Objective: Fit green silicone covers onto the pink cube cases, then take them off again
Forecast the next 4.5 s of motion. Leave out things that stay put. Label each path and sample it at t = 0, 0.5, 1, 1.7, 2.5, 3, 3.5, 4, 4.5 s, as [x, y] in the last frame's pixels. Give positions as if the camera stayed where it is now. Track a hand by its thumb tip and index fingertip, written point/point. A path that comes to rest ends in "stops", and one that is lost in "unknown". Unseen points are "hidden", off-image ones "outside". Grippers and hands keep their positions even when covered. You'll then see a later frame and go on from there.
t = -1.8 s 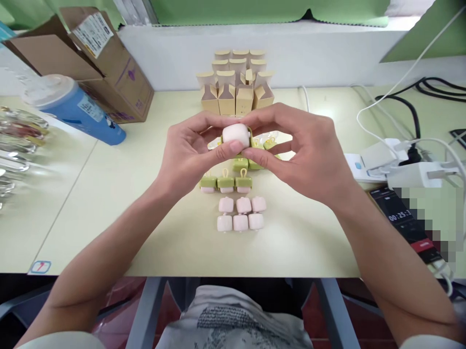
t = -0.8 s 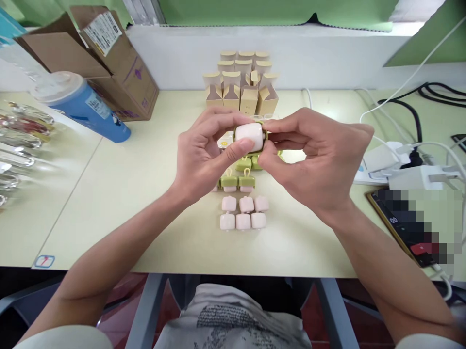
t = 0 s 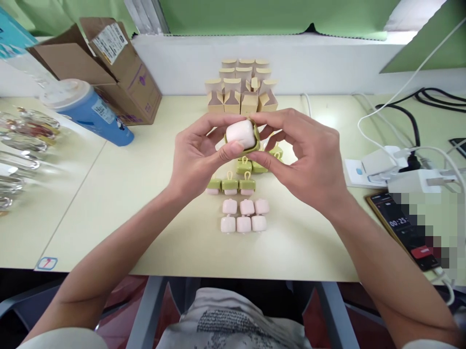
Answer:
pink cube case: [240, 135] [250, 126] [252, 138] [244, 142] [243, 148] [252, 151] [250, 151] [250, 150] [247, 146]
green silicone cover: [254, 139] [266, 124] [262, 133] [256, 136] [254, 145] [260, 149] [257, 148] [256, 147] [256, 143]
left hand: [249, 144]/[242, 122] [232, 134]/[234, 100] [234, 134]/[231, 105] [262, 157]/[253, 141] [246, 153]/[255, 143] [248, 156]/[260, 145] [249, 159]/[259, 144] [252, 156]/[261, 146] [248, 155]/[263, 134]
right hand: [245, 155]/[241, 124] [255, 138]/[261, 109] [253, 146]/[260, 118] [248, 154]/[255, 127] [248, 144]/[246, 136] [245, 151]/[255, 151] [245, 158]/[258, 150] [246, 162]/[255, 143] [256, 152]/[257, 136]

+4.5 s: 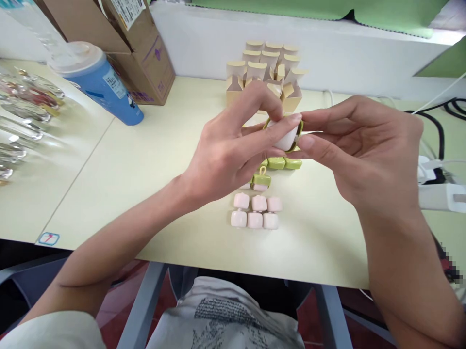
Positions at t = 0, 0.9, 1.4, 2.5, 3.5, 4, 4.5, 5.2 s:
pink cube case: [286, 137] [301, 114] [288, 141] [278, 188] stops
green silicone cover: [298, 134] [317, 119] [301, 130] [279, 179] stops
pink cube case: [274, 205] [274, 205] [274, 205] [274, 205] [274, 205] [274, 205] [275, 205] [290, 175]
green silicone cover: [266, 161] [266, 161] [266, 161] [266, 161] [260, 161] [256, 163] [249, 151] [261, 114]
left hand: [281, 147]/[302, 125] [288, 141]/[285, 146] [270, 128]/[277, 132] [259, 132]/[267, 138] [251, 161]/[254, 162] [253, 160]/[253, 166] [254, 148]/[248, 149] [266, 102]/[271, 105]
right hand: [294, 144]/[302, 125] [317, 107]/[291, 118] [291, 134]/[287, 126] [281, 180]/[273, 180] [304, 148]/[300, 157] [307, 146]/[313, 162] [287, 200]/[281, 209] [297, 183]/[292, 172]

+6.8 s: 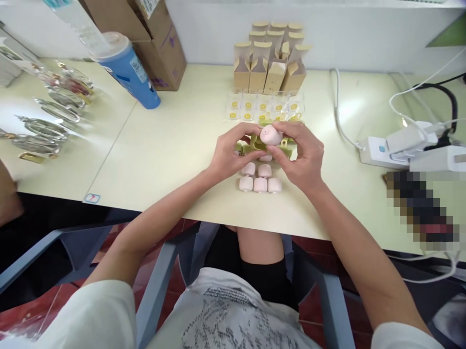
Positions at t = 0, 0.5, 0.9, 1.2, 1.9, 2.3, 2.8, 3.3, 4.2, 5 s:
pink cube case: [270, 136] [266, 141] [267, 145] [266, 146] [263, 150] [264, 150] [264, 149] [262, 149] [264, 145] [263, 143]
left hand: [265, 154]/[262, 137] [269, 160]/[254, 135] [268, 161]/[256, 141] [262, 149]/[256, 142] [259, 151]/[252, 143] [259, 151]/[252, 139] [261, 144]/[250, 140] [260, 144]/[252, 140] [264, 148]/[264, 134] [272, 156]/[270, 138]
right hand: [268, 149]/[269, 127] [267, 150]/[262, 130] [267, 153]/[263, 137] [272, 152]/[264, 139] [262, 158]/[257, 147] [262, 157]/[259, 147] [262, 159]/[260, 143] [260, 158]/[255, 142] [261, 153]/[259, 136] [271, 150]/[264, 139]

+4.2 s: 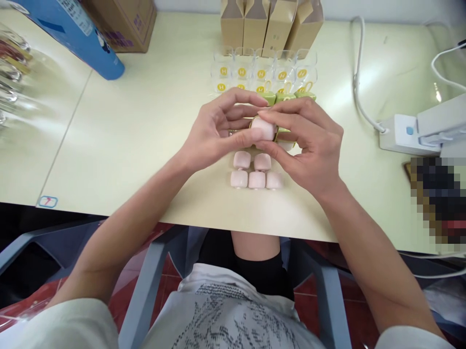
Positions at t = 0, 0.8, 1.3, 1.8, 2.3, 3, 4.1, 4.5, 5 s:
pink cube case: [286, 145] [286, 145] [286, 145] [286, 145] [286, 145] [286, 145] [276, 144] stops
green silicone cover: [292, 135] [292, 135] [292, 135] [292, 135] [292, 135] [292, 135] [280, 133] stops
pink cube case: [263, 129] [264, 124] [262, 127] [256, 108] [281, 92] [312, 144] [296, 144] stops
green silicone cover: [253, 125] [252, 125] [274, 127] [271, 116] [298, 96] [313, 134] [301, 134] stops
pink case in green cover: hidden hidden hidden hidden [229, 124] [224, 132] [216, 129] stops
pink case in green cover: hidden hidden hidden hidden [256, 129] [242, 136] [235, 131] stops
pink case in green cover: hidden hidden hidden hidden [268, 136] [268, 136] [256, 134] stops
left hand: [263, 134]/[263, 111] [274, 145]/[271, 118] [274, 151]/[272, 119] [264, 134]/[259, 98] [259, 126]/[255, 79] [247, 137]/[250, 118] [245, 142]/[247, 123] [244, 139]/[244, 116] [242, 140]/[242, 117]
right hand: [259, 141]/[256, 115] [273, 136]/[264, 119] [274, 135]/[264, 120] [266, 131]/[256, 94] [284, 119]/[292, 72] [316, 130]/[305, 128] [290, 138]/[281, 131] [285, 142]/[283, 130] [324, 105]/[313, 110]

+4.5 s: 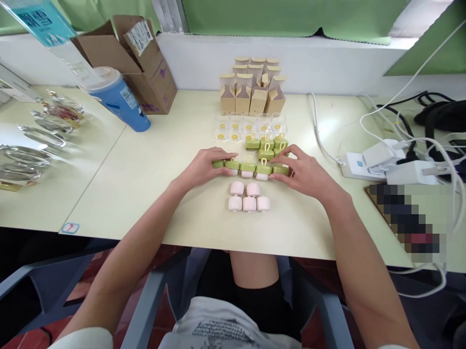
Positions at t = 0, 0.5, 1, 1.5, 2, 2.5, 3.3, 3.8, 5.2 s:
pink cube case: [237, 189] [237, 189] [237, 189] [237, 189] [237, 189] [238, 188] [253, 154] [253, 166] [243, 170]
green silicone cover: [281, 152] [281, 152] [281, 152] [282, 153] [293, 154] [303, 134] [273, 154] [269, 162] [254, 163]
left hand: [238, 172]/[239, 156] [237, 173]/[237, 156] [239, 174]/[238, 159] [238, 172]/[237, 155] [231, 151]/[232, 156] [233, 193]/[250, 188] [252, 162]/[265, 146] [250, 172]/[260, 160] [256, 182]/[247, 160]
right hand: [270, 174]/[268, 164] [292, 150]/[288, 151] [269, 173]/[266, 164] [280, 159]/[277, 151] [291, 158]/[293, 154] [303, 140]/[308, 126] [284, 150]/[271, 141] [272, 164]/[259, 152] [256, 179]/[254, 166]

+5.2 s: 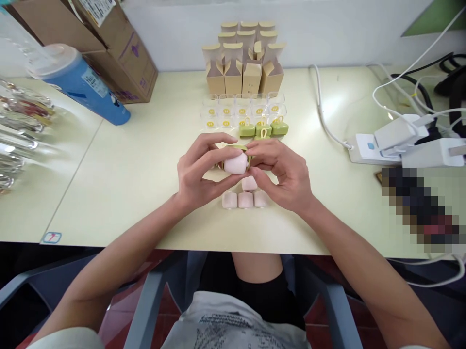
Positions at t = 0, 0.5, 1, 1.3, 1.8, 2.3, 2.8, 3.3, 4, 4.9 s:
pink cube case: [235, 163] [242, 167] [243, 168] [242, 168] [252, 147] [262, 143] [260, 143] hidden hidden [201, 184]
green silicone cover: [246, 155] [252, 161] [254, 164] [252, 164] [263, 146] [275, 140] [270, 138] [208, 175] [208, 175] [200, 176]
left hand: [250, 177]/[239, 152] [255, 187]/[244, 156] [256, 194]/[245, 162] [249, 200]/[242, 162] [246, 180]/[248, 157] [230, 168]/[240, 134] [202, 134]/[220, 144] [177, 108]/[189, 131] [193, 118]/[199, 137] [173, 117]/[189, 147]
right hand: [250, 174]/[247, 158] [251, 177]/[248, 168] [259, 173]/[252, 171] [256, 175]/[248, 166] [261, 154]/[261, 126] [271, 150]/[270, 121] [263, 150]/[263, 128] [202, 183]/[203, 176] [203, 180]/[201, 172] [288, 133]/[277, 123]

